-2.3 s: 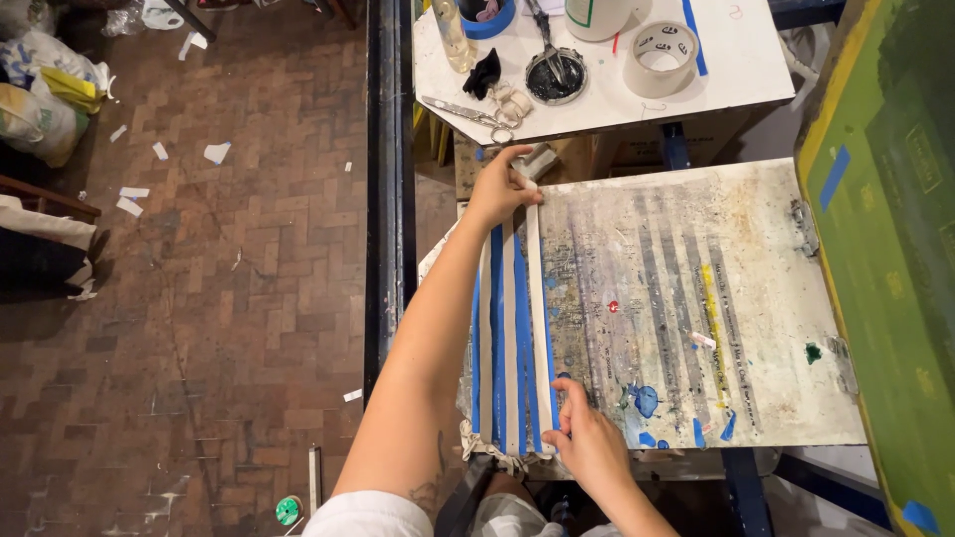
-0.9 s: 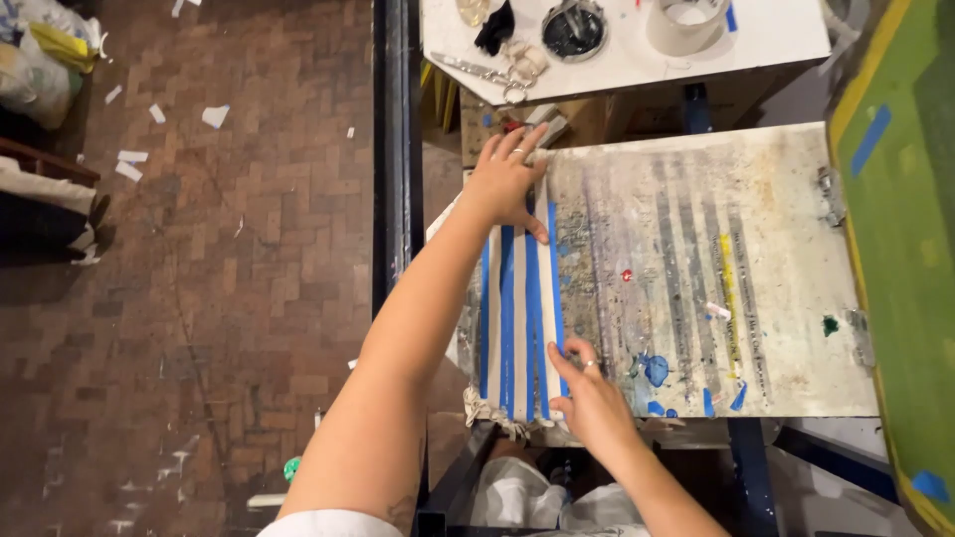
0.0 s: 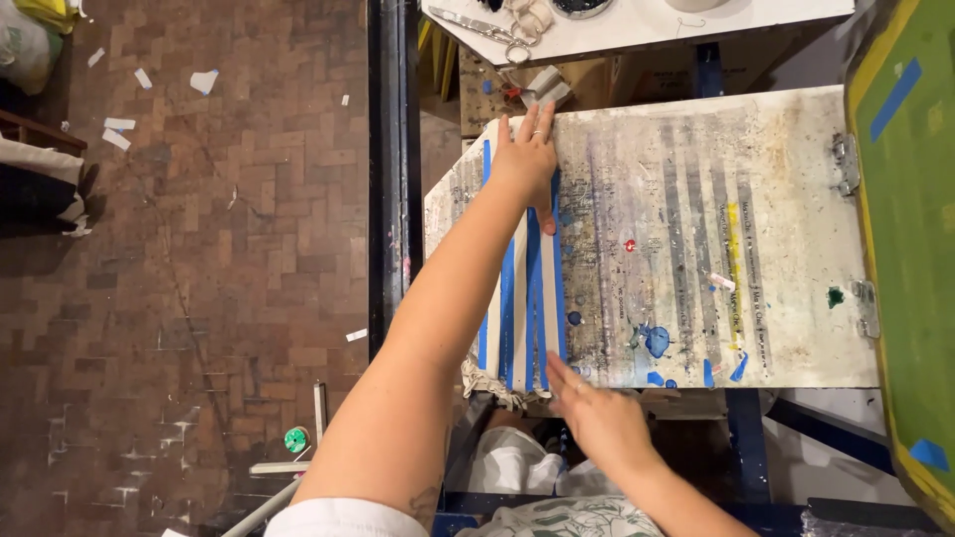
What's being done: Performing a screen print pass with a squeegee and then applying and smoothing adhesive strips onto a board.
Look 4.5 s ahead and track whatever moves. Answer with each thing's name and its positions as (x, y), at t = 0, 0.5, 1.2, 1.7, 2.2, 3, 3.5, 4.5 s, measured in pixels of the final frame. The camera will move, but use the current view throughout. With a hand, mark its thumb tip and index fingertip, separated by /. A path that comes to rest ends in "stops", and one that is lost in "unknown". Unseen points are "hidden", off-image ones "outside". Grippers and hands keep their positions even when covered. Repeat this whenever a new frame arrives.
green screen printing frame: (907, 239) (907, 239) (907, 239) (907, 239) (929, 248) outside (635, 275) (588, 287)
left hand: (549, 239)/(544, 148) (576, 229)/(539, 158) (543, 238)/(516, 193) (490, 335)/(462, 294) (516, 409)/(490, 363) (532, 436)/(497, 389) outside/(502, 465) (519, 496)/(555, 489)
right hand: (570, 398)/(545, 366) (587, 439)/(579, 386) (723, 527)/(690, 470) unknown

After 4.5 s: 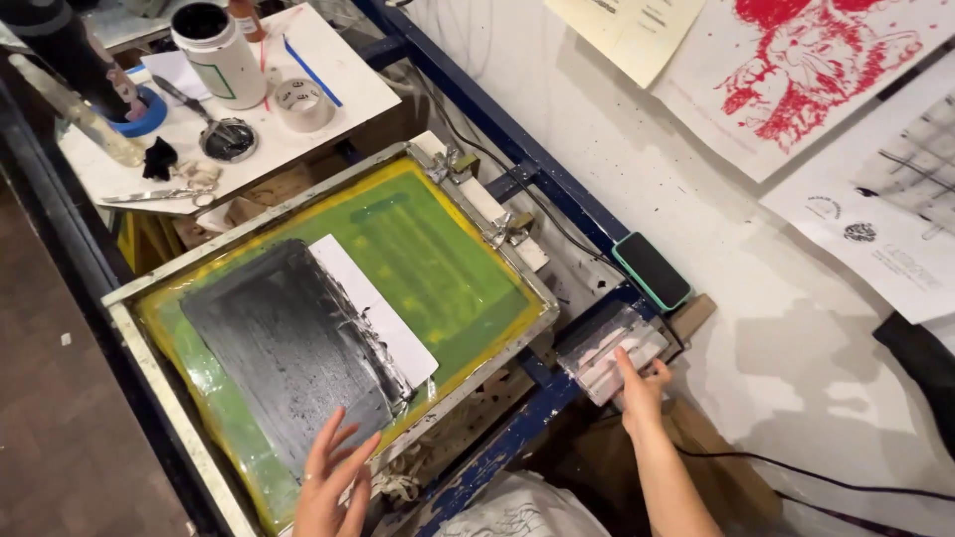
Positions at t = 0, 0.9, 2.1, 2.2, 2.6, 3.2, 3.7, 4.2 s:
metal-handled squeegee: (619, 362) (217, 258) (298, 352) (309, 365) (351, 401) (252, 275) (260, 298) (338, 403)
left hand: (364, 470)/(378, 437) (212, 284)/(185, 247) (280, 369)/(277, 364) (290, 383)/(287, 377) (337, 419)/(330, 414) (237, 289)/(236, 287) (251, 318)/(244, 310) (327, 419)/(317, 413)
right hand: (620, 351)/(653, 358) (244, 271)/(237, 256) (308, 373)/(312, 335) (320, 387)/(323, 349) (360, 423)/(364, 386) (265, 292)/(258, 262) (268, 321)/(272, 287) (347, 420)/(346, 386)

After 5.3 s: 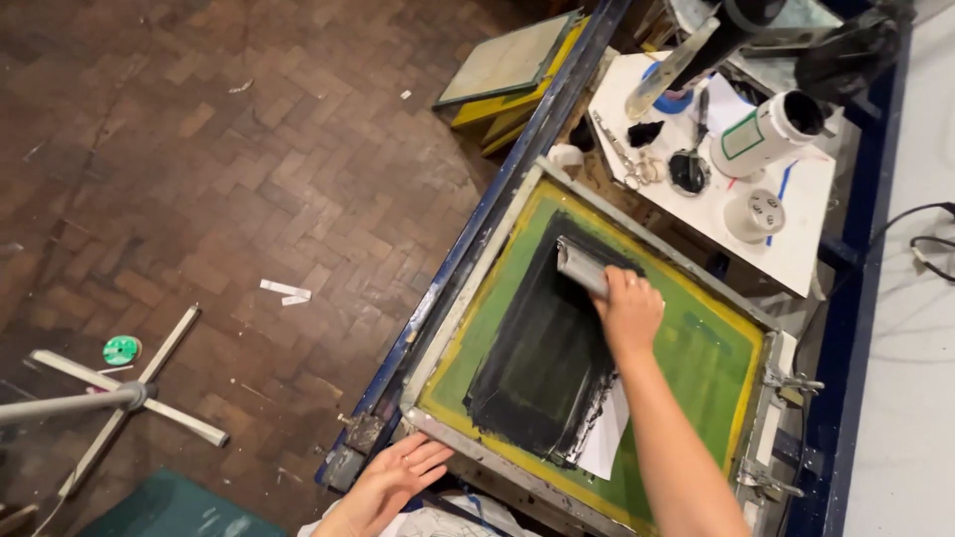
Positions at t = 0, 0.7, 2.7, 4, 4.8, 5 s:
green screen printing frame: (600, 351) (596, 349) (565, 349) (841, 473) stops
metal-handled squeegee: (594, 274) (613, 252) outside hidden outside outside
left hand: (416, 459)/(424, 436) (411, 470)/(428, 439) (382, 420)/(408, 407) unknown
right hand: (593, 296)/(609, 277) (599, 266)/(644, 277) outside outside (581, 486)/(586, 491) (583, 485)/(588, 491)

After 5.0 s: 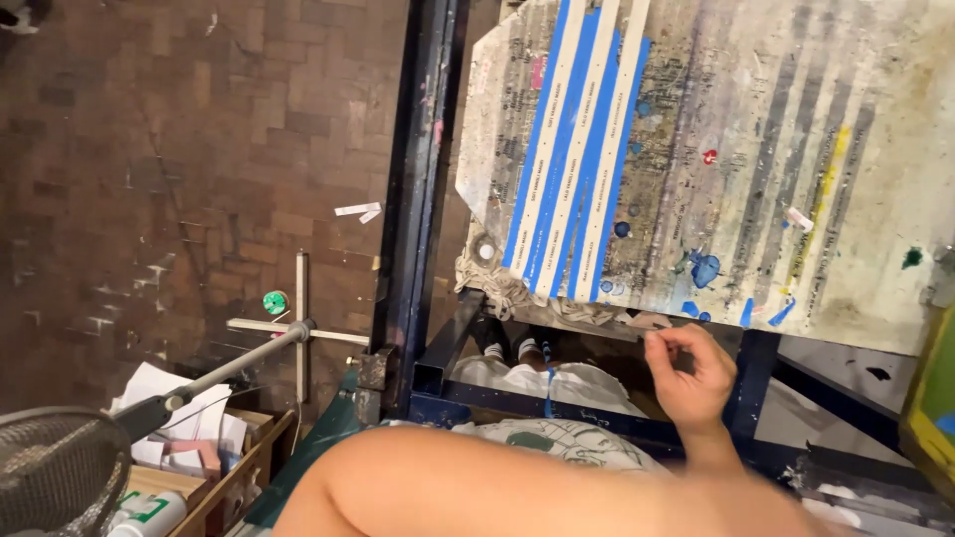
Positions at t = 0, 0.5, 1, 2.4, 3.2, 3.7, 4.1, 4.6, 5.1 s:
cream fabric strip: (549, 124) (544, 135) (548, 120) (506, 139) (507, 142) (507, 144) (506, 143) (554, 108) (554, 103)
left hand: (601, 406)/(599, 403) (504, 277)/(511, 270) (509, 276)/(513, 279) (496, 304)/(504, 306) (503, 307)/(510, 310) (504, 305)/(510, 308) (493, 264)/(500, 239) outside outside
right hand: (649, 332)/(656, 337) (624, 336)/(631, 342) (591, 293)/(570, 279) (517, 270)/(526, 257) (523, 264)/(529, 256) (524, 264)/(530, 257) (525, 265)/(532, 258) (528, 260)/(548, 207) (529, 261)/(544, 201)

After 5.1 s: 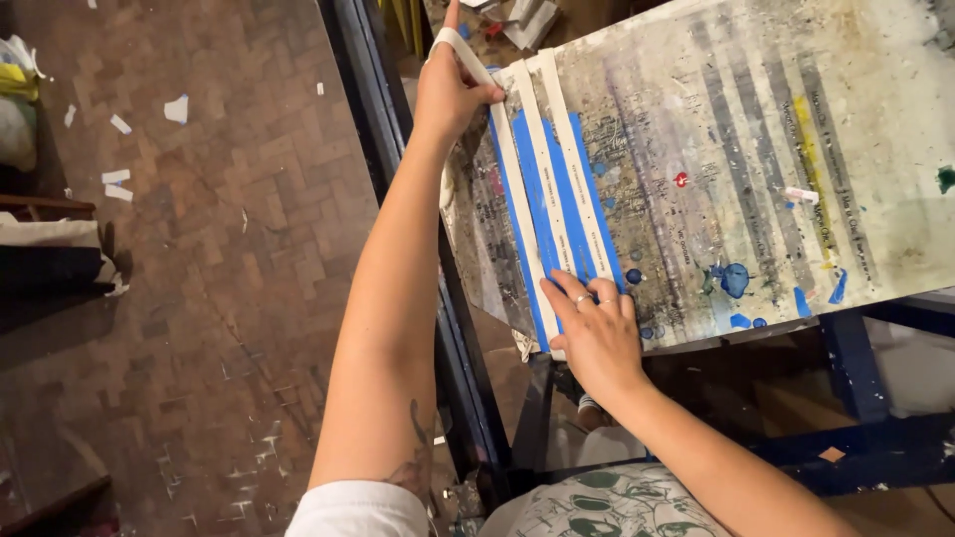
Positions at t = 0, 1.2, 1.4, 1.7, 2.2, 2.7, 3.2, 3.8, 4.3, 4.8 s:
cream fabric strip: (518, 194) (516, 187) (516, 186) (518, 186) (518, 188) (520, 189) (528, 230) (532, 239) (531, 237) (522, 204)
left hand: (498, 90)/outside (501, 88)/(471, 10) (500, 91)/(478, 10) (503, 92)/(486, 12) (500, 88)/(480, 68) (532, 164)/(497, 97) (537, 227)/(506, 114) (535, 220)/(507, 95) (536, 222)/(502, 88) (541, 346)/(538, 349)
right hand: (559, 338)/(546, 283) (571, 335)/(540, 282) (569, 335)/(540, 282) (571, 334)/(539, 284) (571, 333)/(541, 285) (566, 335)/(542, 285) (565, 340)/(533, 267) (566, 368)/(538, 318) (598, 374)/(555, 346) (569, 368)/(549, 330)

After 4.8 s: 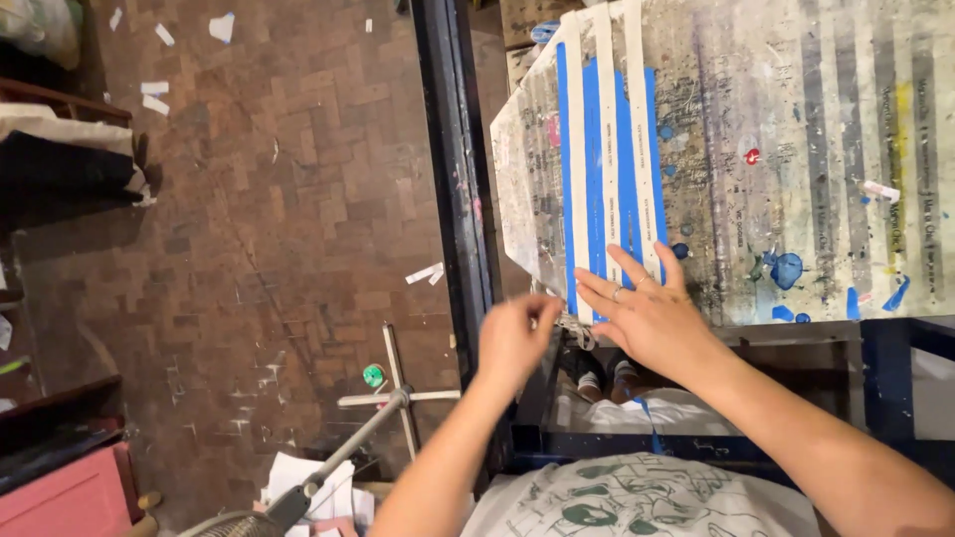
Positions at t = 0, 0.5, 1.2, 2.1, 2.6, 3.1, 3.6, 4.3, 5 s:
cream fabric strip: (609, 146) (609, 146) (612, 166) (652, 203) (626, 179) (594, 187) (598, 179) stops
left hand: (569, 305)/(564, 308) (591, 317)/(592, 338) (597, 363)/(600, 357) (667, 343)/(710, 336) (647, 356)/(682, 341) (610, 349)/(627, 340) (612, 342)/(619, 346) (622, 344)/(625, 351) (619, 293)/(607, 276)
right hand: (593, 331)/(579, 290) (616, 328)/(593, 303) (628, 346)/(618, 346) (683, 392)/(678, 394) (668, 274)/(635, 296) (616, 325)/(619, 311) (618, 317)/(631, 306) stops

